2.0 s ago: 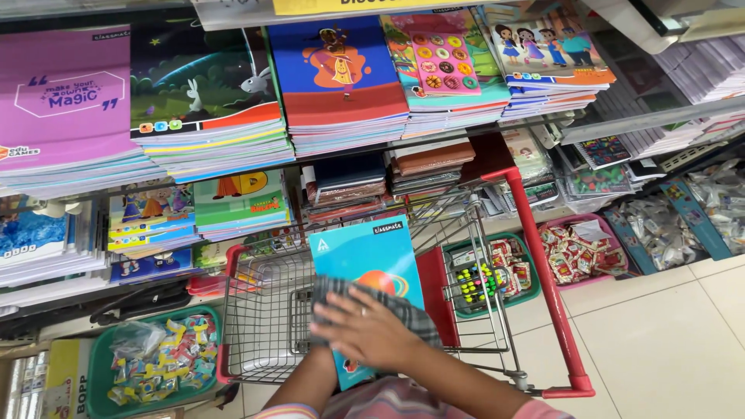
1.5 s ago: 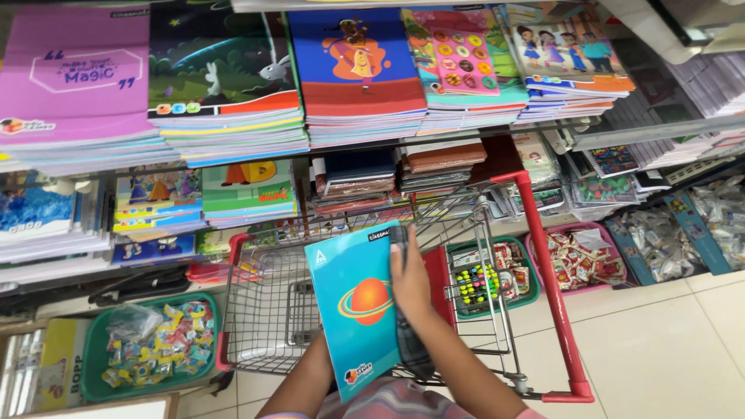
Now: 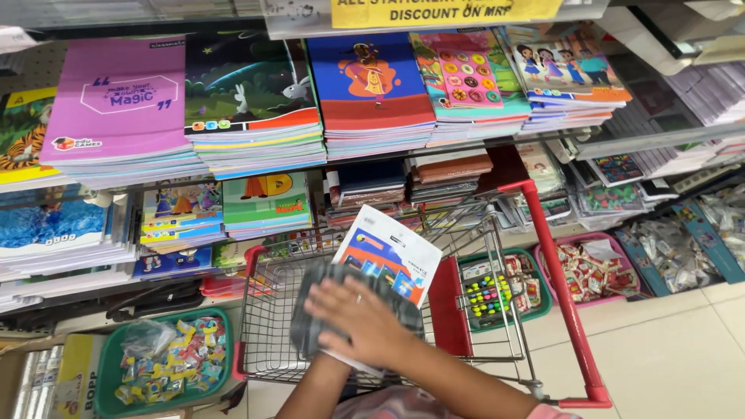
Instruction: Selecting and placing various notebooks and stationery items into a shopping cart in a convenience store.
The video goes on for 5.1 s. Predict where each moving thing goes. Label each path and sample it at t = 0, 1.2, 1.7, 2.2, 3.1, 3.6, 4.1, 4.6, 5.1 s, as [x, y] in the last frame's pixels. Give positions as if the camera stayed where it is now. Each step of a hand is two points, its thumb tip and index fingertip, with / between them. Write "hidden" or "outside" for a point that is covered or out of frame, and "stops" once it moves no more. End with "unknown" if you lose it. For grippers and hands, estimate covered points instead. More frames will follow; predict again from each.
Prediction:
teal planet notebook: [378, 270] [389, 341] [364, 348] [385, 326] [467, 344] [477, 294] [393, 125] [373, 96] [379, 96]
dark plaid cloth: [349, 312] [412, 327] [404, 313] [431, 328] [506, 311] [464, 322] stops
left hand: [351, 302]/[361, 281] [396, 303]/[405, 317] [395, 301]/[393, 295] [383, 317]/[385, 314] [446, 319]/[446, 318] [424, 313]/[466, 321] [352, 214]/[359, 163] [349, 148]/[350, 128] [357, 141]/[353, 124]
right hand: [324, 338]/[311, 300] [406, 253]/[410, 260] [393, 246]/[394, 252] [462, 262]/[461, 286] [516, 348]/[513, 336] [524, 297]/[486, 280] [432, 142]/[437, 119] [381, 141]/[388, 114] [383, 137]/[389, 109]

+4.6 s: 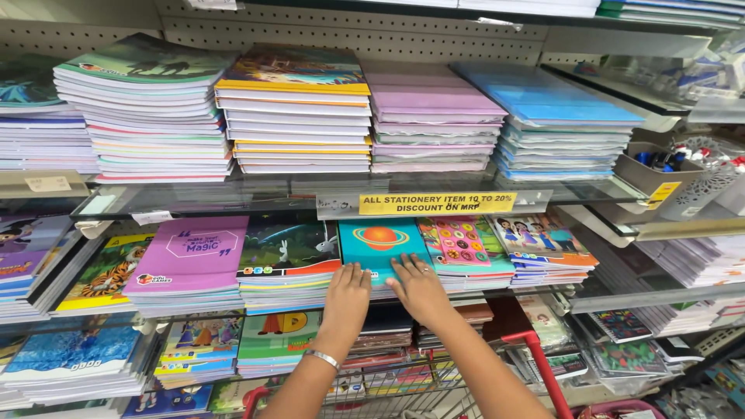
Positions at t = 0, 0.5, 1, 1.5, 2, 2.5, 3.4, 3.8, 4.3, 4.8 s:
dark plaid cloth: outside outside outside outside outside outside outside outside [424, 415] [371, 409]
left hand: [362, 286]/[364, 270] [369, 280]/[366, 267] [382, 334]/[376, 304] outside outside outside outside outside outside/[383, 402] outside
right hand: [389, 281]/[394, 260] [390, 278]/[395, 256] [390, 301]/[403, 273] outside outside outside outside outside outside/[398, 381] outside/[349, 409]

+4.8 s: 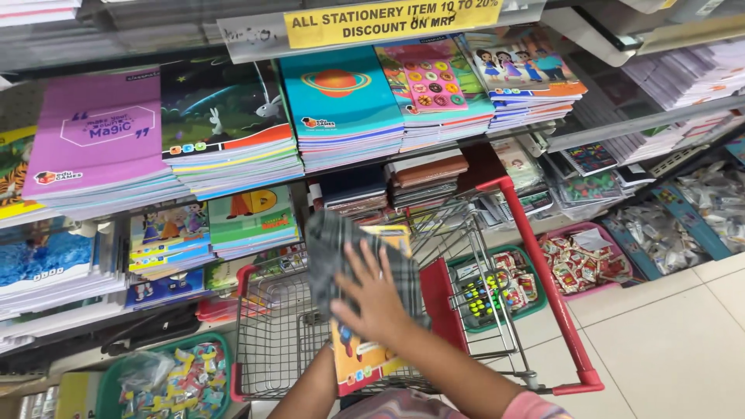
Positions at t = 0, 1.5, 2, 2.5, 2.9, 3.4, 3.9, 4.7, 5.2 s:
dark plaid cloth: [361, 274] [348, 318] [362, 282] [379, 244] [399, 245] [386, 266] [411, 277] [484, 341] [476, 336]
orange Avengers notebook: [370, 320] [344, 263] [349, 330] [363, 321] [378, 315] [381, 311] [403, 299] [460, 334] [436, 284]
left hand: [348, 297]/[371, 280] [337, 275]/[372, 260] [348, 277]/[369, 260] [343, 295]/[376, 280] [380, 291]/[382, 287] [390, 326]/[384, 317] [386, 320]/[389, 307] [423, 336]/[429, 325] [388, 304]/[413, 285]
right hand: [337, 302]/[339, 269] [345, 374]/[327, 324] [371, 269]/[381, 233] [355, 265]/[353, 235] [371, 249]/[376, 250] [387, 265]/[397, 271] [428, 267]/[428, 270] [503, 319]/[510, 318] [470, 299]/[485, 262]

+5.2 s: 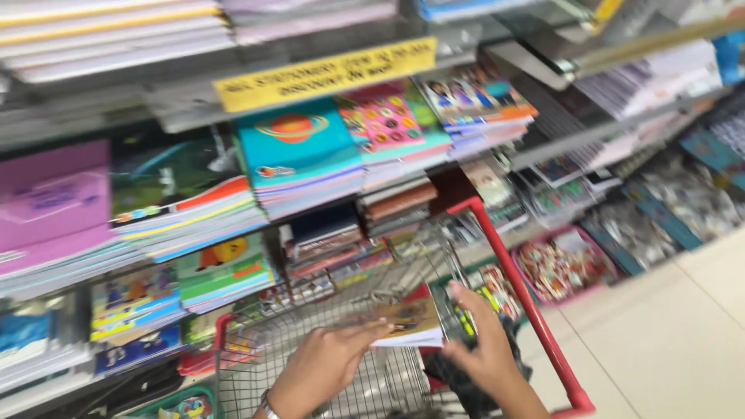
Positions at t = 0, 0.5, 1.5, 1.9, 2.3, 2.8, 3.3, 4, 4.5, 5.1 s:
orange Avengers notebook: [405, 324] [294, 172] [292, 148] [288, 156] stops
dark rabbit notebook: [175, 175] [175, 175] [175, 175] [195, 182] [217, 201] [322, 350] [356, 387] [344, 376] [248, 387] [248, 387]
left hand: [365, 348]/[387, 325] [325, 235]/[334, 205] [270, 196]/[252, 159] [202, 246]/[188, 222] [184, 273]/[173, 256] [304, 414]/[291, 389] outside [343, 400]/[344, 393] [186, 263]/[160, 244] [176, 267]/[174, 258]
right hand: [447, 330]/[458, 290] [376, 215]/[354, 201] [321, 182]/[327, 150] [233, 236]/[205, 200] [241, 265]/[228, 246] [357, 362]/[359, 346] [383, 396]/[382, 388] [361, 387]/[362, 383] [241, 246]/[220, 223] [276, 240]/[286, 219]

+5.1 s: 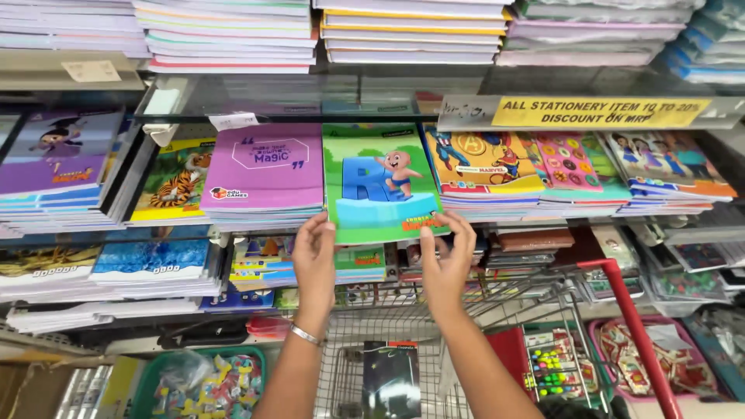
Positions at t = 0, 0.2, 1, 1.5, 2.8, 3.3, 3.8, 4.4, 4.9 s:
green notebook with baby and letter R: [382, 183] [379, 207] [394, 378] [384, 370] [393, 390] [393, 390] [393, 390] hidden hidden
mint bicycle notebook: hidden hidden hidden hidden [371, 155] [381, 288] [401, 384] [406, 349] [399, 353]
left hand: [325, 229]/[320, 219] [334, 261]/[325, 237] [365, 385]/[353, 372] [372, 392]/[366, 380] [321, 209]/[312, 201] [344, 323]/[342, 314] [374, 400]/[368, 403] [392, 392]/[390, 376] [394, 355]/[396, 347]
right hand: [426, 234]/[442, 216] [430, 255]/[458, 222] [414, 400]/[421, 390] [412, 397]/[412, 386] [419, 204]/[434, 196] [419, 319]/[418, 310] [437, 407]/[437, 402] [443, 372]/[437, 363] [406, 359]/[398, 348]

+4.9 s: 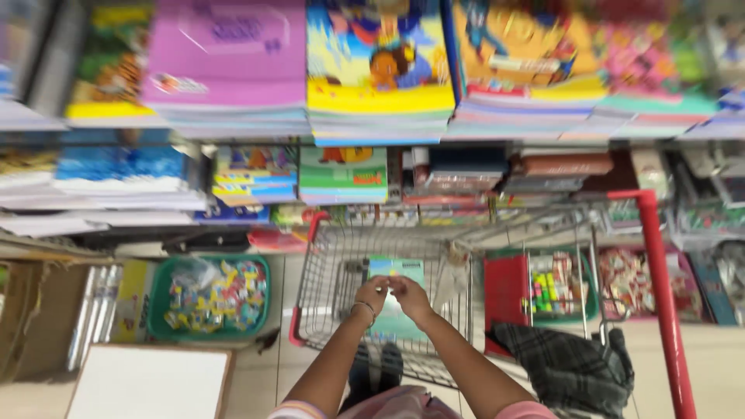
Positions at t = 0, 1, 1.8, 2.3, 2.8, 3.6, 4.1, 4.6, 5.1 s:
blue and yellow mermaid notebook: [378, 56] [368, 111] [387, 310] [391, 276] [394, 283] [394, 283] [394, 283] hidden hidden
green notebook with cartoon man: hidden [359, 84] [359, 84] [359, 84] [359, 84] [376, 36] [375, 124] [386, 306] [392, 305]
left hand: [385, 286]/[388, 278] [315, 186]/[324, 174] [359, 334]/[354, 323] [369, 312]/[363, 296] [398, 322]/[397, 312] [359, 140]/[357, 104] [316, 197]/[324, 189] [362, 319]/[357, 308] [374, 317]/[367, 302]
right hand: [397, 290]/[389, 280] [421, 177]/[449, 142] [414, 336]/[414, 326] [422, 307]/[419, 297] [399, 325]/[395, 317] [391, 144]/[401, 107] [431, 194]/[439, 172] [416, 318]/[417, 308] [422, 314]/[424, 304]

